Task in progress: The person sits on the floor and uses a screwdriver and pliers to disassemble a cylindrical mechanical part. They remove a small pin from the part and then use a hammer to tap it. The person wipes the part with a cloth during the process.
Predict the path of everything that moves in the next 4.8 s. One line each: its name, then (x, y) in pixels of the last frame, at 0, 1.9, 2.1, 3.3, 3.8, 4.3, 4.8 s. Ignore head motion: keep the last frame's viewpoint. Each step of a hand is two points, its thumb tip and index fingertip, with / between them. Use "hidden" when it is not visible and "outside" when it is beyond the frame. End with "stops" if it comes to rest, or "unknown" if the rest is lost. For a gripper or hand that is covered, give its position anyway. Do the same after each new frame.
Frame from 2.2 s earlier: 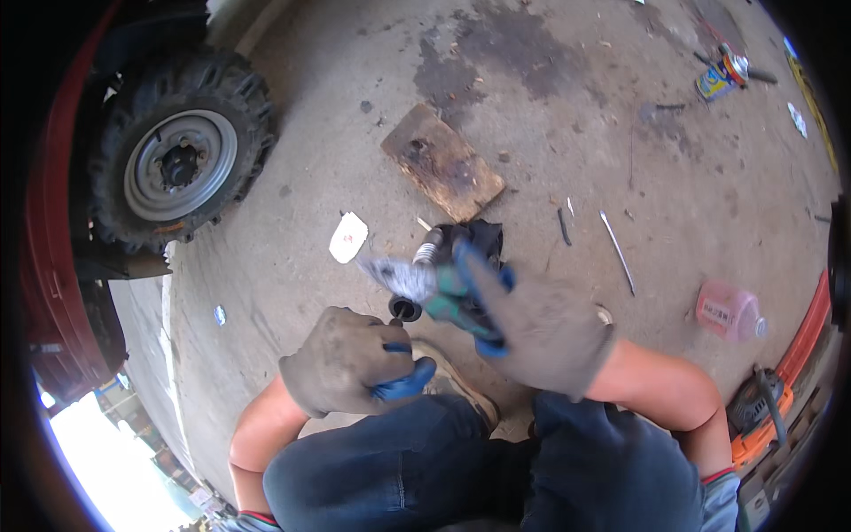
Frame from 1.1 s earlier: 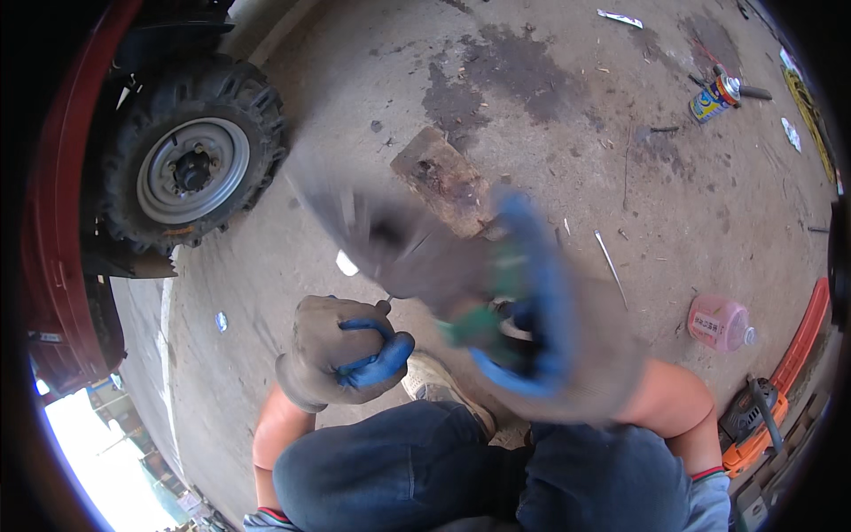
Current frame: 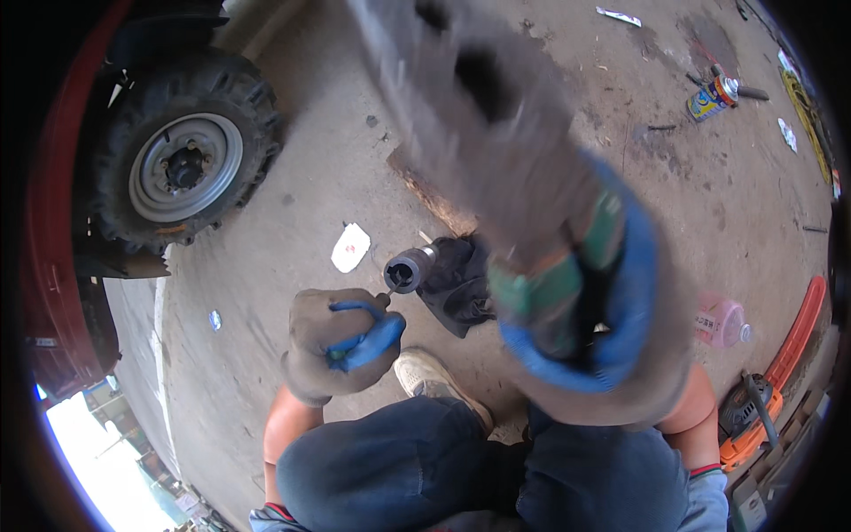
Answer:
green-handled pliers: (529, 219) (497, 259) (497, 259) (497, 259) (497, 259) (497, 259) (554, 254)
green-handled screwdriver: (380, 303) (535, 298) (555, 314) (518, 320) (512, 325) (412, 344) hidden
cylindrical metal part with spring shaft: (411, 267) (396, 309) (425, 302) (451, 298) (431, 289) (398, 279) (384, 273)
left hand: (395, 328)/(367, 345) (377, 290)/(407, 298) (406, 286)/(436, 286) (426, 282)/(448, 277) (420, 322)/(409, 286) (407, 339)/(398, 308) (310, 316)/(351, 323)
right hand: (498, 314)/(535, 179) (517, 304)/(508, 282) (534, 331)/(522, 300) (463, 360)/(442, 317) (451, 346)/(435, 302) (491, 285)/(493, 233) (564, 283)/(574, 244)

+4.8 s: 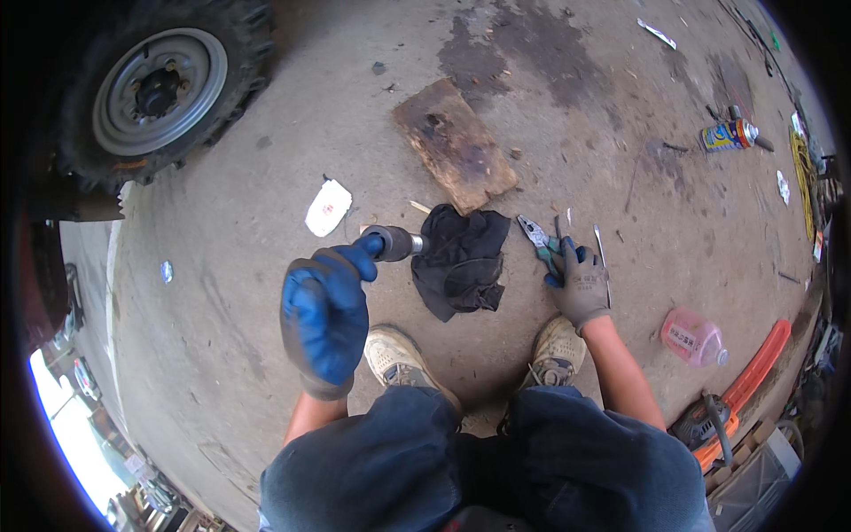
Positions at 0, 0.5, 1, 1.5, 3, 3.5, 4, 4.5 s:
green-handled pliers: (545, 247) (548, 250) (450, 265) (456, 257) (580, 244) stops
cylindrical metal part with spring shaft: (395, 243) (380, 264) (379, 238) hidden (454, 158) (499, 223) (523, 207) (540, 205)
black cloth: (460, 259) (460, 259) (460, 259) (460, 259) (471, 260) (482, 259) (484, 230) (508, 253)
left hand: (292, 291)/(342, 303) (259, 265)/(305, 316) (278, 218)/(331, 280) (252, 224)/(320, 272) (456, 224)/(440, 223) (450, 300)/(427, 255) (461, 241)/(460, 236) (486, 299)/(474, 272)
right hand: (551, 278)/(568, 241) (543, 292)/(559, 243) (485, 321)/(490, 230) (495, 314)/(508, 217) (490, 277)/(508, 259) (504, 262)/(498, 255) (496, 238)/(480, 240) (499, 247)/(484, 258)

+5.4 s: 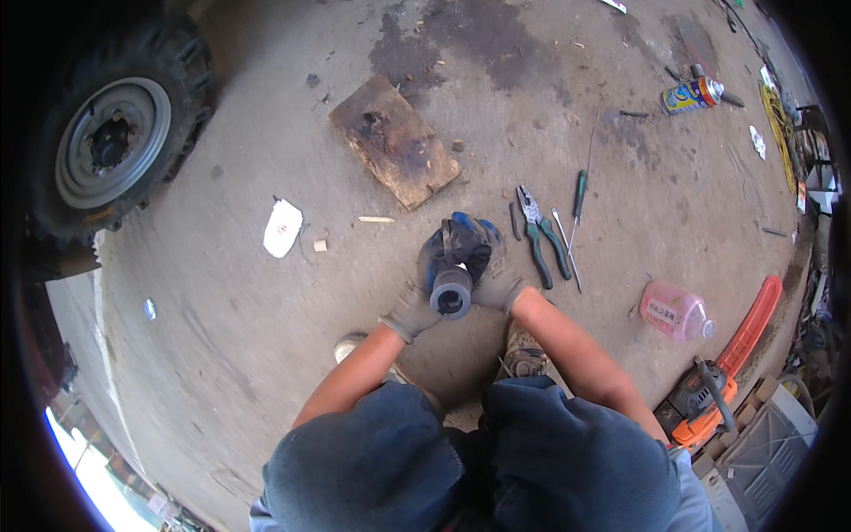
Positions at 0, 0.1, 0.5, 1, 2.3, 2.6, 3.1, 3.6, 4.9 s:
cylindrical metal part with spring shaft: (451, 285) (456, 290) (453, 283) (461, 295) (468, 295) (461, 294) (454, 296) (458, 295) (477, 280)

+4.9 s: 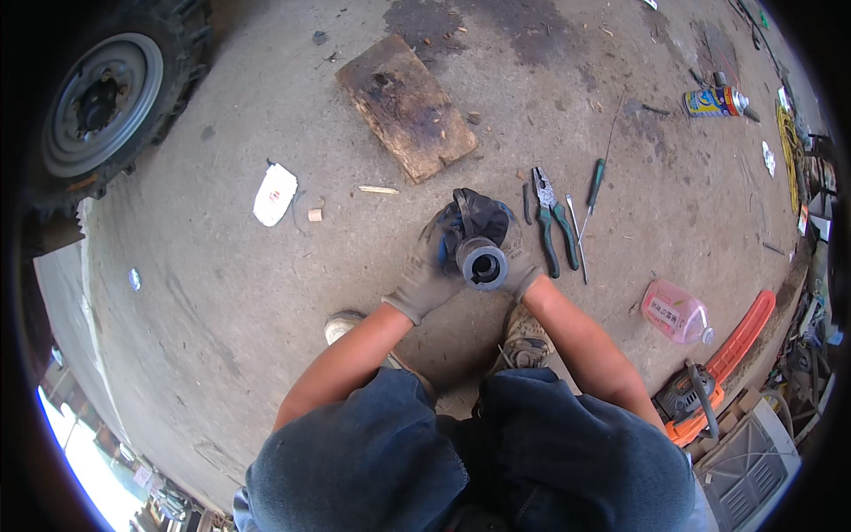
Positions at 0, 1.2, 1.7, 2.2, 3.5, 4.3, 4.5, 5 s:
cylindrical metal part with spring shaft: (481, 261) (477, 237) (464, 251) (458, 269) (460, 285) (459, 292) (460, 291) (464, 285)

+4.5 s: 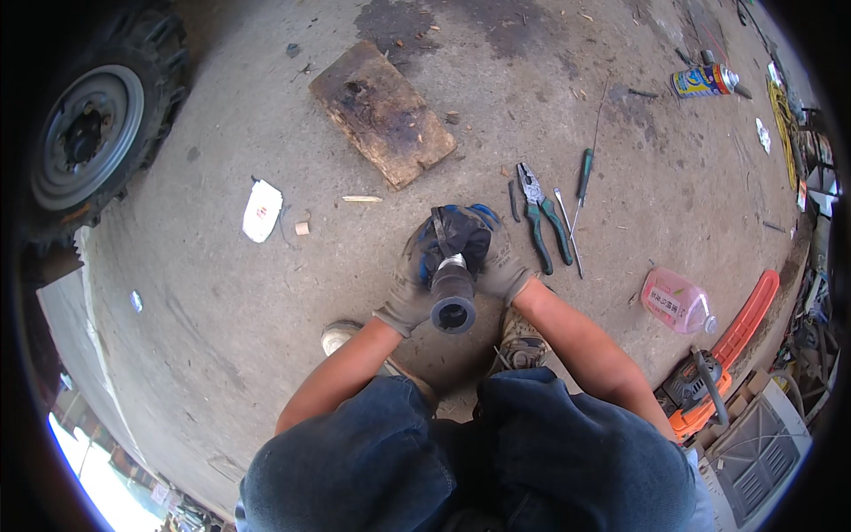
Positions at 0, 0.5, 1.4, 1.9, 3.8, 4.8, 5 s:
cylindrical metal part with spring shaft: (452, 294) (456, 288) (453, 286) (453, 285) (435, 277) (465, 267) (455, 268)
black cloth: (455, 234) (457, 232) (454, 232) (454, 232) (455, 232) (472, 222) (464, 224)
thin steel rod: (569, 233) (569, 233) (569, 233) (569, 233) (564, 230) (584, 324) (556, 317)
left hand: (464, 271)/(455, 228) (464, 268)/(452, 226) (469, 261)/(464, 221) (469, 261)/(464, 223) (440, 231)/(470, 221) (475, 266)/(462, 228) (472, 267)/(458, 228)
right hand: (445, 262)/(439, 221) (444, 264)/(437, 224) (446, 262)/(435, 228) (447, 258)/(436, 227) (580, 254)/(584, 244) (614, 365)/(609, 329) (605, 369)/(593, 315)

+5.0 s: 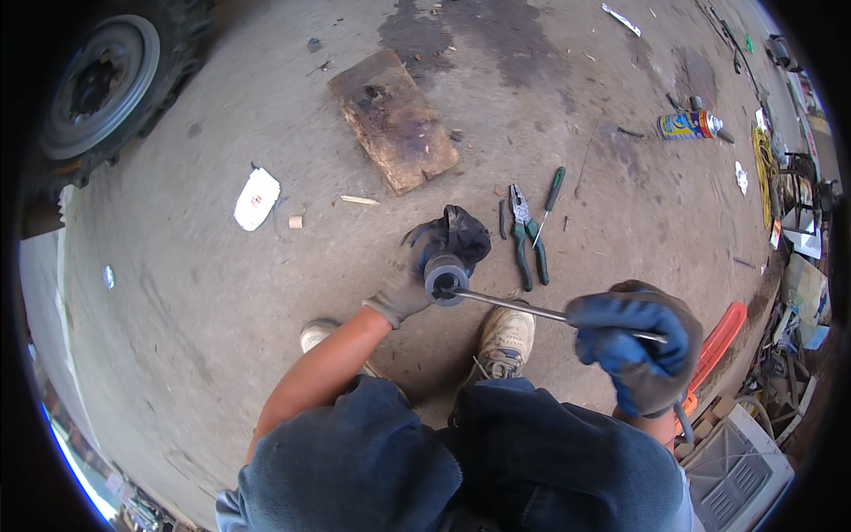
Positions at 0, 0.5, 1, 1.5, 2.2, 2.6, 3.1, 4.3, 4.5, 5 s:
cylindrical metal part with spring shaft: (445, 277) (452, 280) (466, 277) (479, 271) (493, 273) (489, 271) (472, 277) hidden hidden hidden
black cloth: (459, 235) (463, 234) (467, 233) (472, 231) (481, 230) (481, 231) (475, 232) hidden hidden hidden
thin steel rod: (556, 315) (500, 286) (522, 301) (522, 305) (585, 324) (520, 298) (566, 315) hidden hidden (423, 278)
left hand: (462, 277)/(452, 239) (463, 285)/(457, 226) (465, 276)/(459, 234) (469, 276)/(463, 234) (468, 276)/(466, 236) (468, 272)/(466, 232) (463, 279)/(460, 239) (443, 320)/(450, 267) (439, 327)/(458, 263) (454, 327)/(479, 273)
right hand: (605, 353)/(592, 310) (610, 297)/(536, 305) (715, 346)/(585, 363) (655, 484)/(624, 470) (649, 424)/(609, 403) (652, 407)/(610, 395) (748, 325)/(665, 380) (469, 295)/(462, 261) (430, 284)/(421, 262) (533, 246)/(534, 205)

